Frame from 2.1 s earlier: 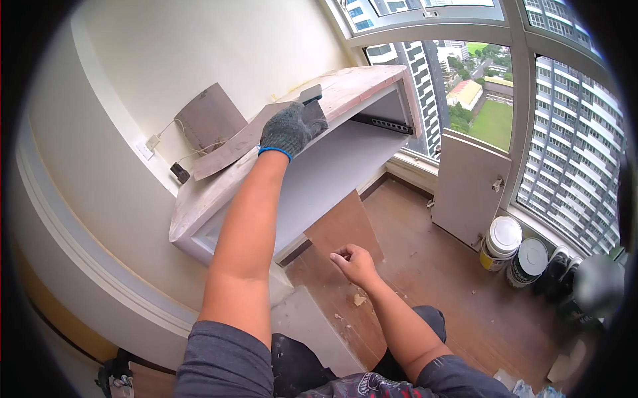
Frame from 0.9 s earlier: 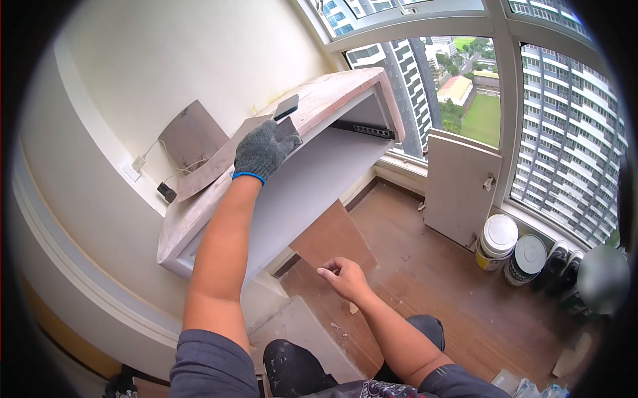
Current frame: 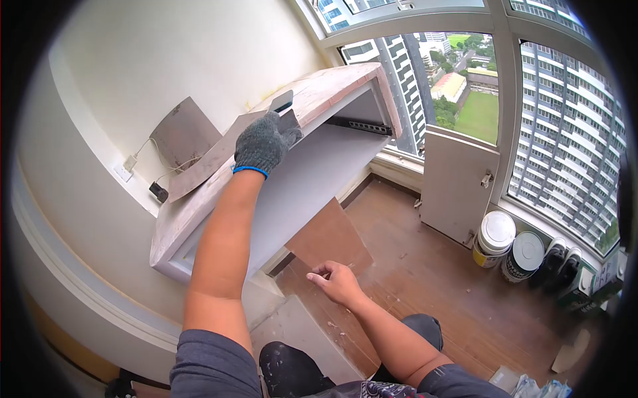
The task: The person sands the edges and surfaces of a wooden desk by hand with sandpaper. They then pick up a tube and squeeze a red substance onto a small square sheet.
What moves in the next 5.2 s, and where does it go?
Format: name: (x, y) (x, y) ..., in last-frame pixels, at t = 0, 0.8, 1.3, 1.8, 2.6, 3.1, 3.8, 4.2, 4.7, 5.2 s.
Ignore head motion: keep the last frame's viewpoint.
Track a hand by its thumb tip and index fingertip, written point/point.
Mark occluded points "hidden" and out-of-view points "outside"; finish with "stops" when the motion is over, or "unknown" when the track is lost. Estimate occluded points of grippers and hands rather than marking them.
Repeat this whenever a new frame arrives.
folded dark sandpaper piece: (288, 123) (306, 118) (291, 125) (279, 133) (311, 104) (303, 109) (300, 300) (298, 231) (300, 128) (305, 104)
left hand: (301, 131)/(278, 119) (312, 124)/(301, 119) (298, 131)/(282, 126) (292, 136)/(270, 126) (318, 111)/(294, 105) (310, 115)/(289, 110) (301, 306)/(293, 282) (291, 335)/(283, 324) (281, 336)/(286, 341) (287, 334)/(293, 338)
right hand: (309, 276)/(317, 275) (306, 275)/(315, 275) (311, 273)/(318, 273) (311, 273)/(320, 273) (314, 273)/(323, 274) (308, 275)/(316, 275) (303, 283)/(280, 293) (293, 234)/(303, 217) (283, 129)/(303, 125) (288, 104)/(310, 103)

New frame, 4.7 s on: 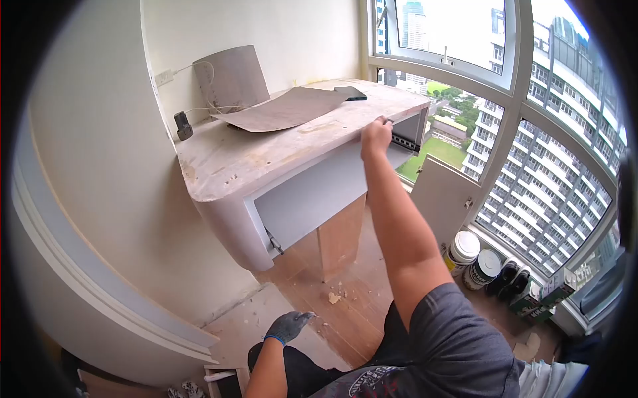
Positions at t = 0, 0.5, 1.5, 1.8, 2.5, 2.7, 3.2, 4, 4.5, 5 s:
folded dark sandpaper piece: (386, 121) (396, 106) (402, 108) (390, 113) (387, 115) (394, 111) (376, 124) (402, 123) (399, 123) (373, 138)
right hand: (376, 116)/(384, 120) (390, 100)/(394, 107) (392, 103)/(402, 109) (382, 109)/(392, 112) (379, 112)/(392, 116) (384, 106)/(397, 111) (367, 122)/(379, 123) (412, 116)/(407, 112) (410, 119)/(400, 114) (377, 134)/(376, 124)

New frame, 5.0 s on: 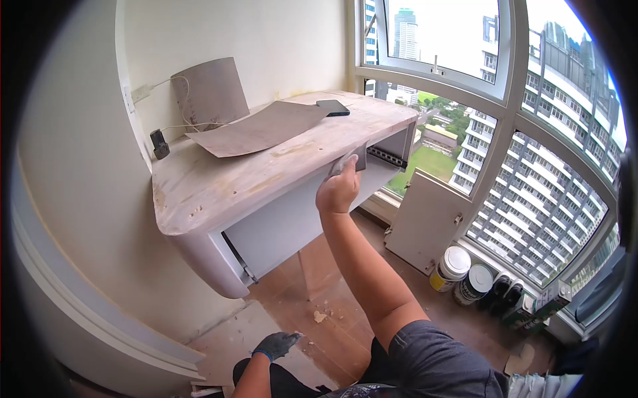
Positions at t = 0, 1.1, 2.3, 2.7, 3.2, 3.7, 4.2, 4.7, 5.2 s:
folded dark sandpaper piece: (353, 160) (360, 149) (338, 147) (344, 146) (373, 133) (390, 123) (368, 135) (388, 125) (364, 132)
left hand: (299, 337)/(291, 345) (294, 341)/(285, 349) (293, 343)/(295, 335) (296, 341)/(295, 339) (291, 339)/(296, 337) (295, 341)/(296, 339) (295, 343)/(296, 334) (301, 340)/(295, 341) (296, 346)/(301, 334)
right hand: (357, 156)/(357, 144) (348, 152)/(364, 143) (324, 152)/(342, 147) (327, 154)/(347, 146) (363, 134)/(374, 133) (382, 120)/(388, 122) (358, 138)/(368, 137) (383, 122)/(389, 126) (352, 135)/(365, 134)

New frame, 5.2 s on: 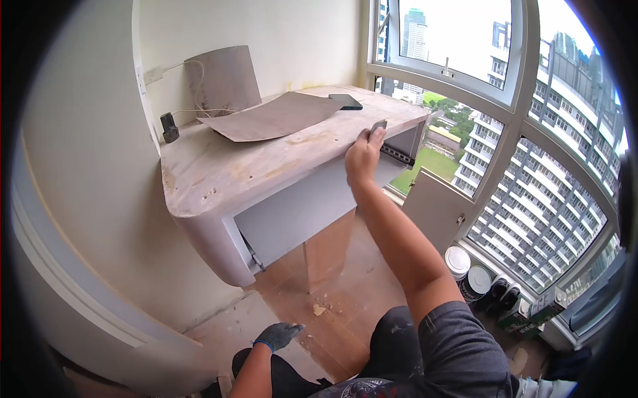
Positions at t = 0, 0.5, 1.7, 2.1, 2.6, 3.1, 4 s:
folded dark sandpaper piece: (378, 127) (373, 131) (335, 150) (321, 154) (324, 299) (286, 176) (291, 170)
left hand: (296, 338)/(302, 326) (299, 331)/(300, 328) (293, 333)/(298, 325) (297, 333)/(288, 337) (329, 319)/(328, 306) (288, 186)/(276, 162) (304, 172)/(281, 154)
right hand: (366, 129)/(379, 129) (362, 131)/(378, 131) (316, 156)/(341, 148) (292, 168)/(321, 148) (327, 290)/(314, 299) (343, 281)/(335, 287) (343, 295)/(337, 291)

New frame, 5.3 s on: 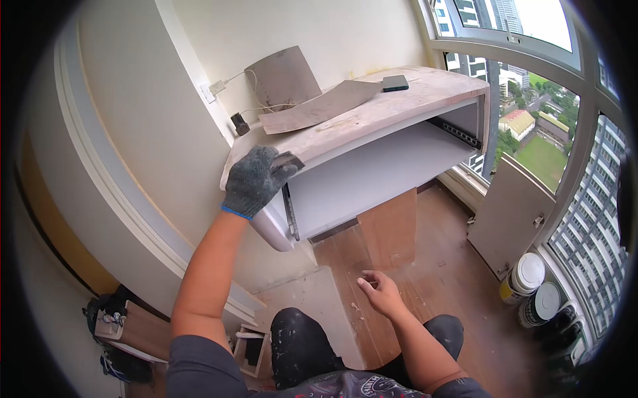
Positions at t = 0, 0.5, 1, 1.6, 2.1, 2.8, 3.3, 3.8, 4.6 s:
folded dark sandpaper piece: (287, 164) (298, 154) (325, 139) (378, 116) (335, 135) (296, 153) (240, 181) (231, 191) (234, 184)
left hand: (295, 168)/(278, 155) (303, 160)/(290, 144) (332, 144)/(314, 131) (384, 122)/(365, 107) (343, 141)/(324, 129) (305, 159)/(287, 144) (250, 184)/(235, 172) (238, 196)/(223, 183) (239, 185)/(225, 184)
right hand: (359, 280)/(364, 274) (357, 282)/(363, 275) (361, 281)/(366, 276) (354, 283)/(360, 277) (358, 280)/(362, 275) (356, 284)/(360, 278) (360, 282)/(365, 280) (356, 284)/(363, 282) (260, 148)/(272, 140)

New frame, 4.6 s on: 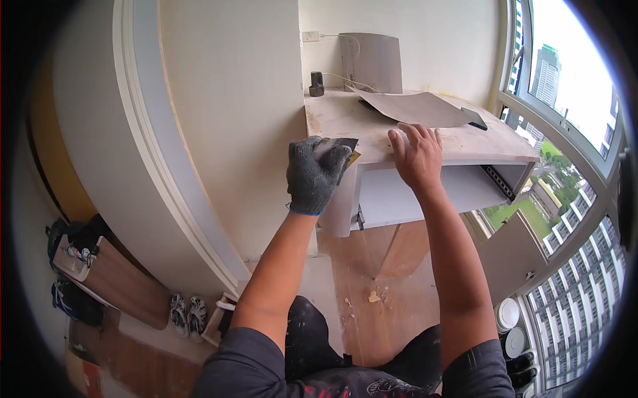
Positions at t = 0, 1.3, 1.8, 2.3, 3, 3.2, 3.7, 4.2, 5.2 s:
folded dark sandpaper piece: (341, 151) (344, 183) (340, 213) (300, 145) (305, 162) (301, 136) (304, 164) (310, 199) (303, 151)
left hand: (348, 155)/(326, 146) (355, 186)/(336, 186) (344, 212)/(327, 211) (303, 143)/(298, 155) (303, 157)/(301, 165) (300, 131)/(298, 145) (304, 162)/(300, 174) (309, 193)/(309, 208) (303, 147)/(299, 160)
right hand: (394, 130)/(402, 127) (397, 137)/(403, 147) (399, 138)/(404, 147) (398, 136)/(402, 142) stops

